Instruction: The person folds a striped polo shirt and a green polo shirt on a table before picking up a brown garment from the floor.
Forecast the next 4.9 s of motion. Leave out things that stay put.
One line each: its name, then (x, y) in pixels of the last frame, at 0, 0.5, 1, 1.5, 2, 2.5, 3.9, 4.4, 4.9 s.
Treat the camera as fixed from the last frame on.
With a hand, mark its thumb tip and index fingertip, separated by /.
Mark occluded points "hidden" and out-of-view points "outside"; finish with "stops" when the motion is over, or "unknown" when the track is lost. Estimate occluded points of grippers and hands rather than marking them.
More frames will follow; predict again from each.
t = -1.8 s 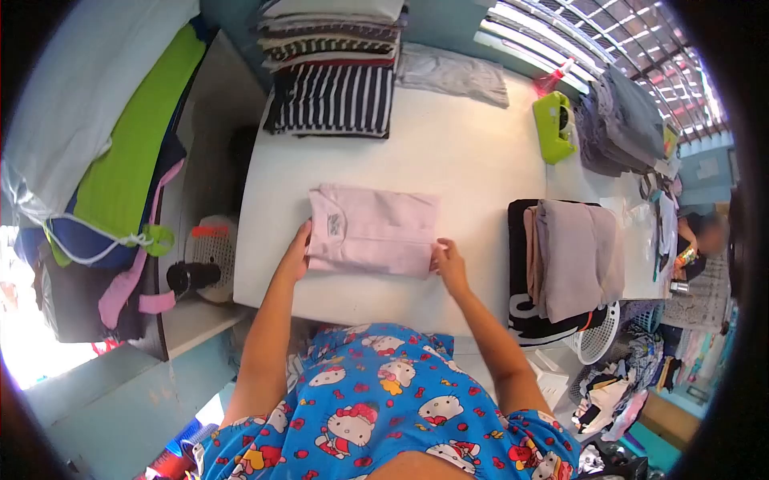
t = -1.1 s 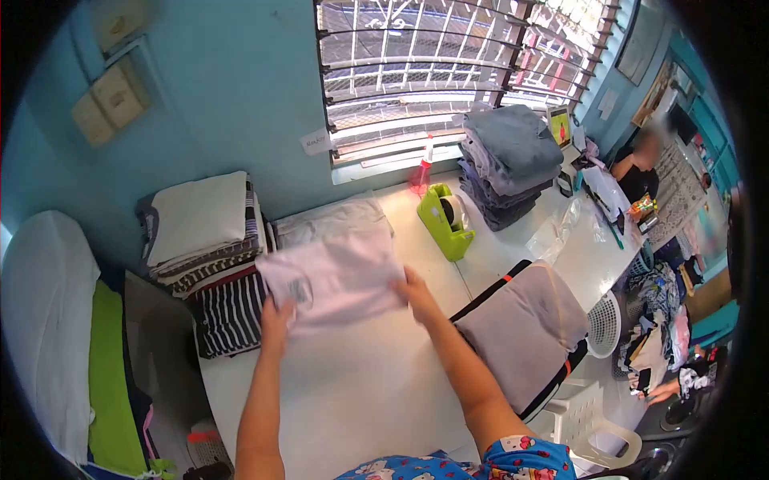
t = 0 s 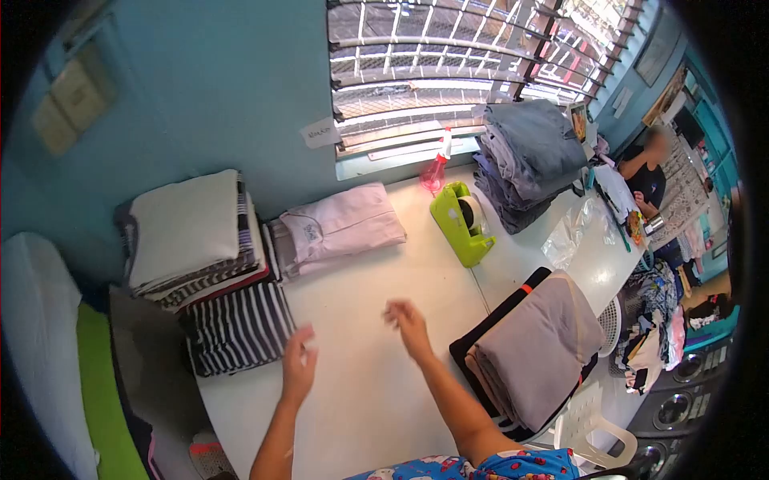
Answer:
white polo shirt with thin dark stripes: hidden outside outside outside outside outside (288, 475) hidden hidden
left hand: (312, 350)/(310, 331) outside outside outside outside outside outside unknown

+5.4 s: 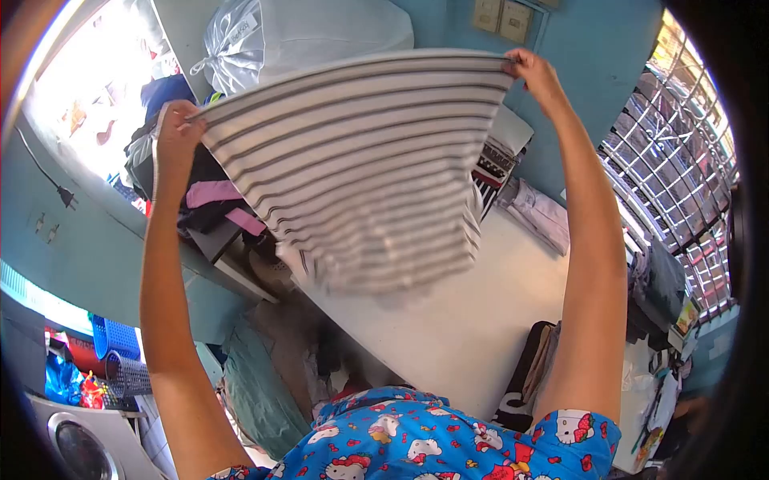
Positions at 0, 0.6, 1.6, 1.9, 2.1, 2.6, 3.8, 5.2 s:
white polo shirt with thin dark stripes: (367, 174) (424, 280) (426, 291) (435, 280) (440, 277) (448, 255) (435, 293) (434, 289)
left hand: (201, 118)/(197, 109) (423, 397)/(441, 383) (363, 274)/(369, 275) (406, 220)/(411, 220) (415, 222)/(422, 220) (428, 213)/(434, 211) (418, 229)/(427, 212) (393, 258)/(393, 257)
right hand: (504, 63)/(504, 62) (536, 252)/(531, 243) (487, 318)/(493, 314) (451, 250)/(449, 237) (446, 242)/(443, 232) (452, 237)/(453, 236) (506, 287)/(523, 280) (396, 264)/(398, 261)

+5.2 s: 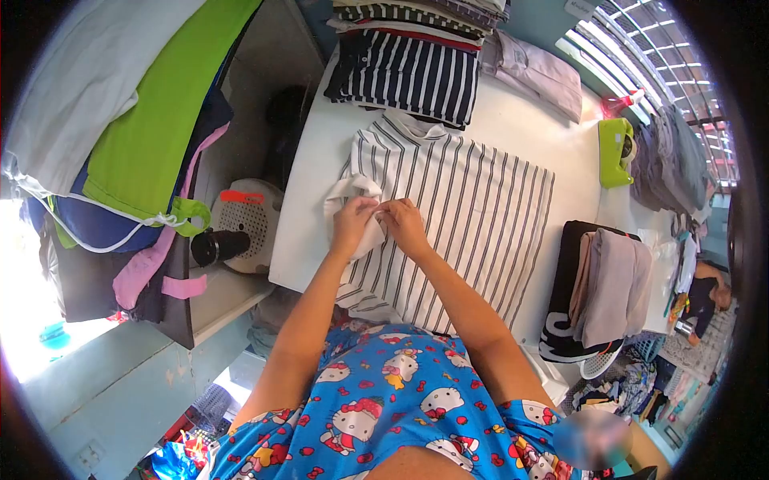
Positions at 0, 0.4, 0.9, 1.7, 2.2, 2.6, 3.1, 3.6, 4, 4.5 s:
left hand: (372, 207)/(372, 204) (370, 216)/(371, 212) (377, 218)/(378, 213) (373, 220)/(378, 216) (379, 225)/(377, 220) (374, 219)/(370, 215) (372, 223)/(363, 217) (350, 217)/(346, 191) (346, 168)/(352, 143) (362, 292)/(359, 279)
right hand: (381, 217)/(381, 211) (384, 212)/(394, 209) (388, 222)/(388, 221) (390, 224)/(385, 223) (389, 222)/(383, 224) (384, 226)/(381, 222) (383, 226)/(385, 225) (503, 227)/(514, 212) (527, 205)/(534, 191) (412, 301)/(418, 286)

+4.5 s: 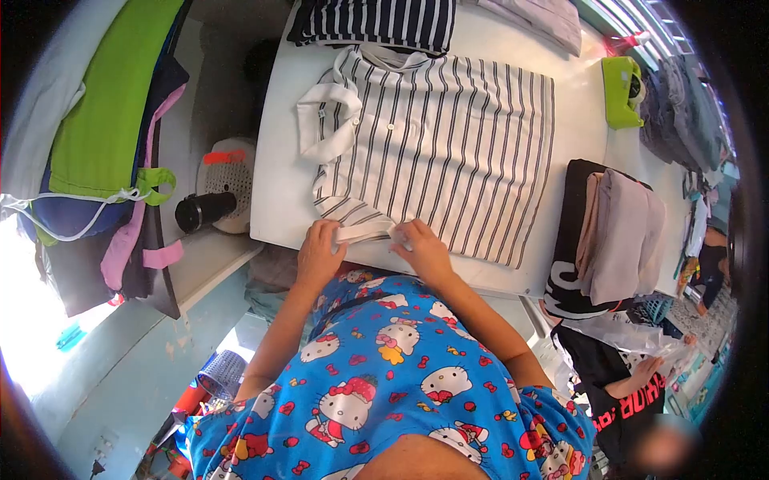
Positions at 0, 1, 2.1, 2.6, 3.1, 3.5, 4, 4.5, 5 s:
white polo shirt with thin dark stripes: (433, 156) (431, 161) (427, 174) (413, 173) (406, 168) (417, 164) (416, 155) stops
left hand: (342, 241)/(337, 226) (327, 240)/(320, 235) (341, 257)/(332, 226) (271, 217)/(259, 204) (316, 114)/(309, 105) (298, 87)/(295, 84) (316, 104)/(312, 105) (310, 106)/(304, 103) (330, 84)/(332, 66)
right hand: (396, 247)/(402, 231) (412, 235)/(418, 227) (490, 234)/(505, 212) (499, 187)/(508, 170) (484, 98)/(485, 85) (517, 117)/(526, 101) stops

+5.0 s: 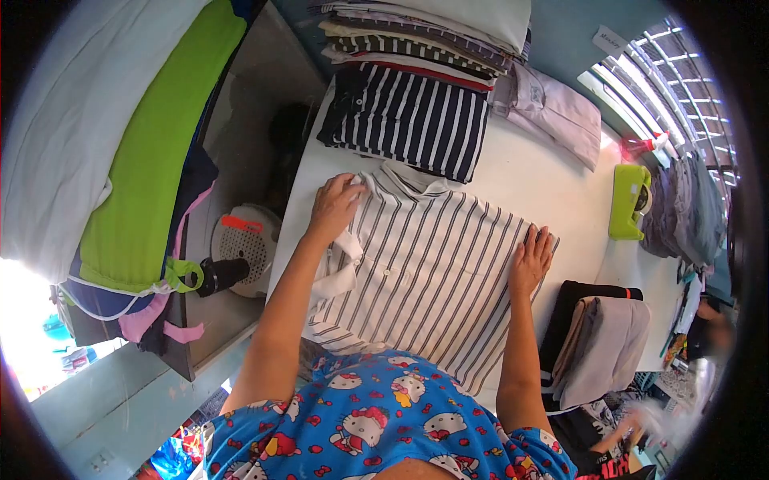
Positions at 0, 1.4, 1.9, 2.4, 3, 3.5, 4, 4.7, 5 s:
white polo shirt with thin dark stripes: (425, 278) (428, 285) (431, 284) (429, 289) (446, 302) (458, 286) (458, 280) (456, 290) (459, 292)
left hand: (355, 201)/(359, 183) (335, 211)/(329, 206) (344, 217)/(335, 211) (319, 206)/(321, 203) (309, 194)/(315, 189) (367, 196)/(362, 193) (373, 187)/(362, 183) (351, 206)/(352, 196) (350, 216)/(350, 207)
right hand: (523, 244)/(536, 226) (532, 290)/(535, 289) (530, 288)/(535, 287) (533, 291)/(545, 291) (579, 290)/(582, 277) (572, 298)/(576, 285) stops

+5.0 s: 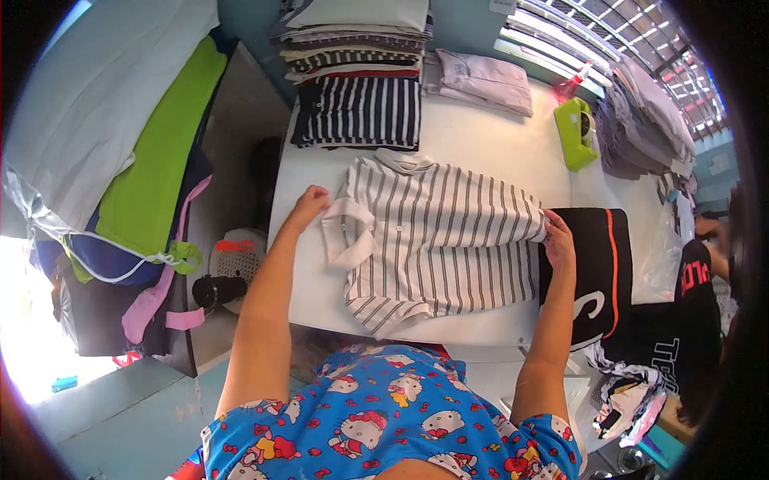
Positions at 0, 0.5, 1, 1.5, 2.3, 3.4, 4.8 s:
white polo shirt with thin dark stripes: (436, 240) (436, 240) (437, 241) (433, 195) (408, 229) (401, 235) (411, 270)
left hand: (327, 197)/(326, 192) (344, 190)/(339, 192) (347, 190)/(335, 190) (291, 139)/(294, 120) (304, 280)/(294, 271) (335, 275)/(331, 255) (318, 291)/(321, 289)
right hand: (546, 223)/(543, 212) (545, 224)/(544, 212) (543, 222)/(542, 210) (579, 187)/(577, 169) (505, 284)/(508, 277) (472, 260)/(480, 241) (504, 291)/(505, 286)

